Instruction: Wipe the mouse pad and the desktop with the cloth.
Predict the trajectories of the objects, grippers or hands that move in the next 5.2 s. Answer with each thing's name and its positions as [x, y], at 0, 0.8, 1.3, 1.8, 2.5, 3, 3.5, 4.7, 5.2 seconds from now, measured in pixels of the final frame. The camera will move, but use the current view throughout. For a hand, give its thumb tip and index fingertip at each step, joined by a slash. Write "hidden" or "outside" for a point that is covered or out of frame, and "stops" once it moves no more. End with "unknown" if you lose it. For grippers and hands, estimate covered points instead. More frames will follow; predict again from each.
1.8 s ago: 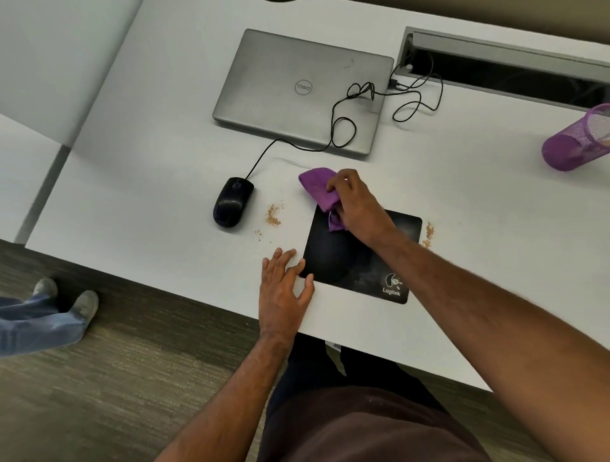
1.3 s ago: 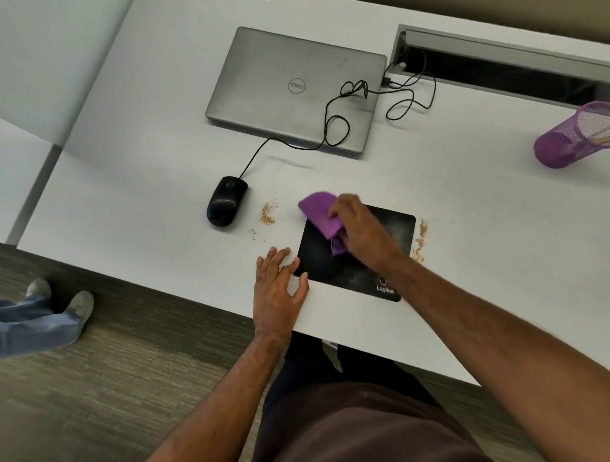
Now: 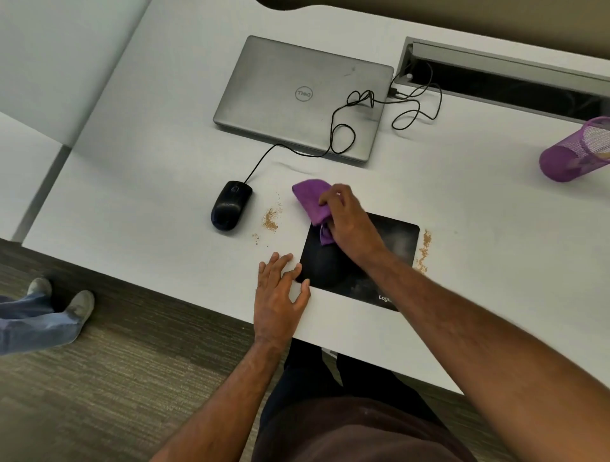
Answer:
purple cloth: [315, 203] [320, 255] [353, 240] [353, 250] [367, 254] [336, 278] [371, 257] [354, 220] [285, 194]
left hand: [304, 283]/[296, 267] [302, 284]/[294, 265] [304, 285]/[295, 267] [304, 285]/[296, 268] [304, 286]/[296, 268] [305, 285]/[296, 267] [305, 285]/[297, 267] [286, 265]/[277, 239] [203, 216]/[195, 190]
right hand: [327, 216]/[320, 202] [330, 264]/[324, 254] [366, 257]/[361, 245] [367, 260]/[361, 249] [361, 273]/[356, 266] [348, 295]/[346, 278] [380, 280]/[376, 264] [355, 238]/[359, 203] [291, 206]/[288, 170]

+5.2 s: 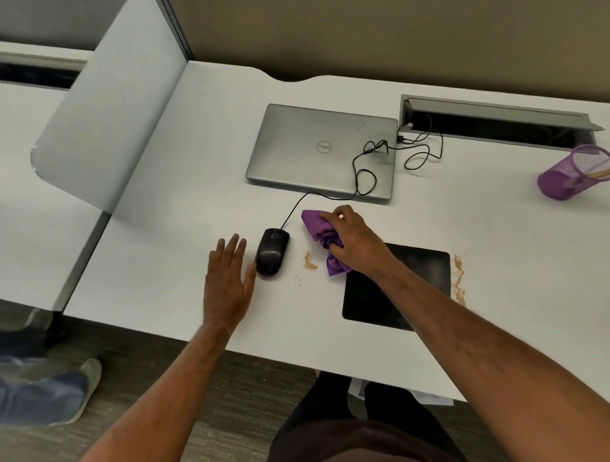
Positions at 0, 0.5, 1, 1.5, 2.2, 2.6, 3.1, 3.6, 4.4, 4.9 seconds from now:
purple cloth: [324, 235] [313, 239] [324, 243] [335, 218] [315, 226] [308, 233] [295, 266] [274, 309] [289, 280] [248, 366]
left hand: [252, 264]/[240, 241] [238, 269]/[226, 245] [237, 270]/[227, 246] [237, 270]/[227, 246] [243, 267]/[228, 243] [242, 266]/[227, 242] [238, 266]/[228, 243] [226, 283]/[223, 258] [223, 285]/[220, 261] [223, 287]/[220, 261]
right hand: [331, 246]/[325, 214] [316, 253]/[317, 222] [319, 241]/[337, 220] [335, 218]/[344, 198] [332, 225]/[322, 209] [325, 234]/[316, 217] [310, 263]/[300, 251] [289, 308]/[278, 290] [303, 279]/[300, 266] [265, 354]/[259, 337]

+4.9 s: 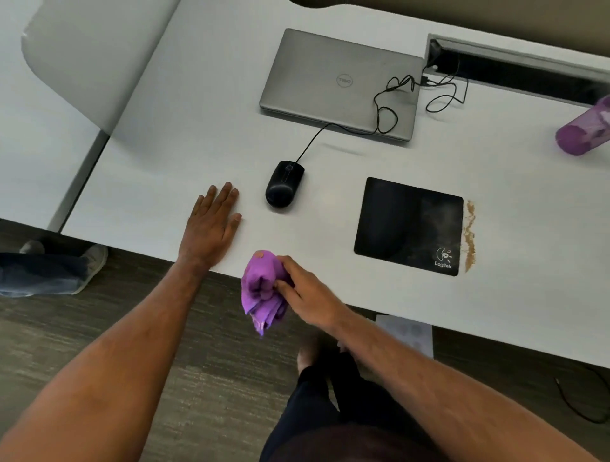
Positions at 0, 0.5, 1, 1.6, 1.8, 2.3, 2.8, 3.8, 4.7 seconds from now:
purple cloth: [263, 289] [441, 208] [487, 172] [479, 205] [487, 214] [470, 250] [477, 271] [533, 373] [461, 243]
left hand: [234, 215]/[231, 191] [318, 210]/[316, 181] [377, 210]/[371, 185] [378, 214]/[368, 189] stops
right hand: [281, 277]/[274, 262] [457, 209]/[458, 198] [505, 182]/[499, 168] [502, 216]/[488, 203] [512, 233]/[496, 224] [492, 264]/[481, 242] [490, 284]/[477, 267] [544, 391]/[537, 362] [485, 259]/[468, 235]

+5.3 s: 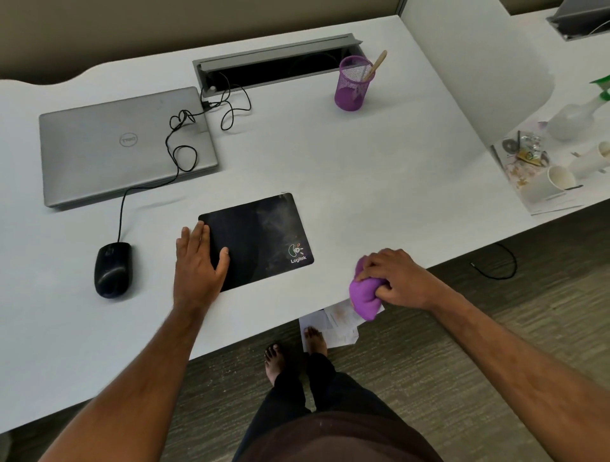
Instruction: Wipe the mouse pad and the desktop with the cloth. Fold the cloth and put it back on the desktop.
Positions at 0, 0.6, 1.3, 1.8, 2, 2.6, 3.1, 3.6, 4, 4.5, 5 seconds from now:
purple cloth: [366, 290] [363, 265] [408, 295] [361, 236] [356, 218] [369, 193] [354, 185] [378, 188] [419, 181] [427, 186] [430, 186]
left hand: [222, 250]/[202, 229] [222, 250]/[202, 228] [219, 246]/[203, 223] [285, 240]/[276, 214] [319, 222]/[311, 205] [369, 198]/[347, 187] [349, 174]/[343, 178] [350, 175]/[344, 177] [391, 181]/[380, 176] [403, 191]/[383, 178] [395, 185]/[386, 166]
right hand: [378, 291]/[359, 281] [378, 265]/[366, 249] [412, 289]/[404, 282] [373, 229]/[365, 214] [369, 213]/[358, 205] [379, 173]/[363, 192] [375, 160]/[368, 177] [402, 155]/[394, 170] [436, 148]/[442, 162] [443, 159]/[450, 155] [422, 176]/[430, 156]

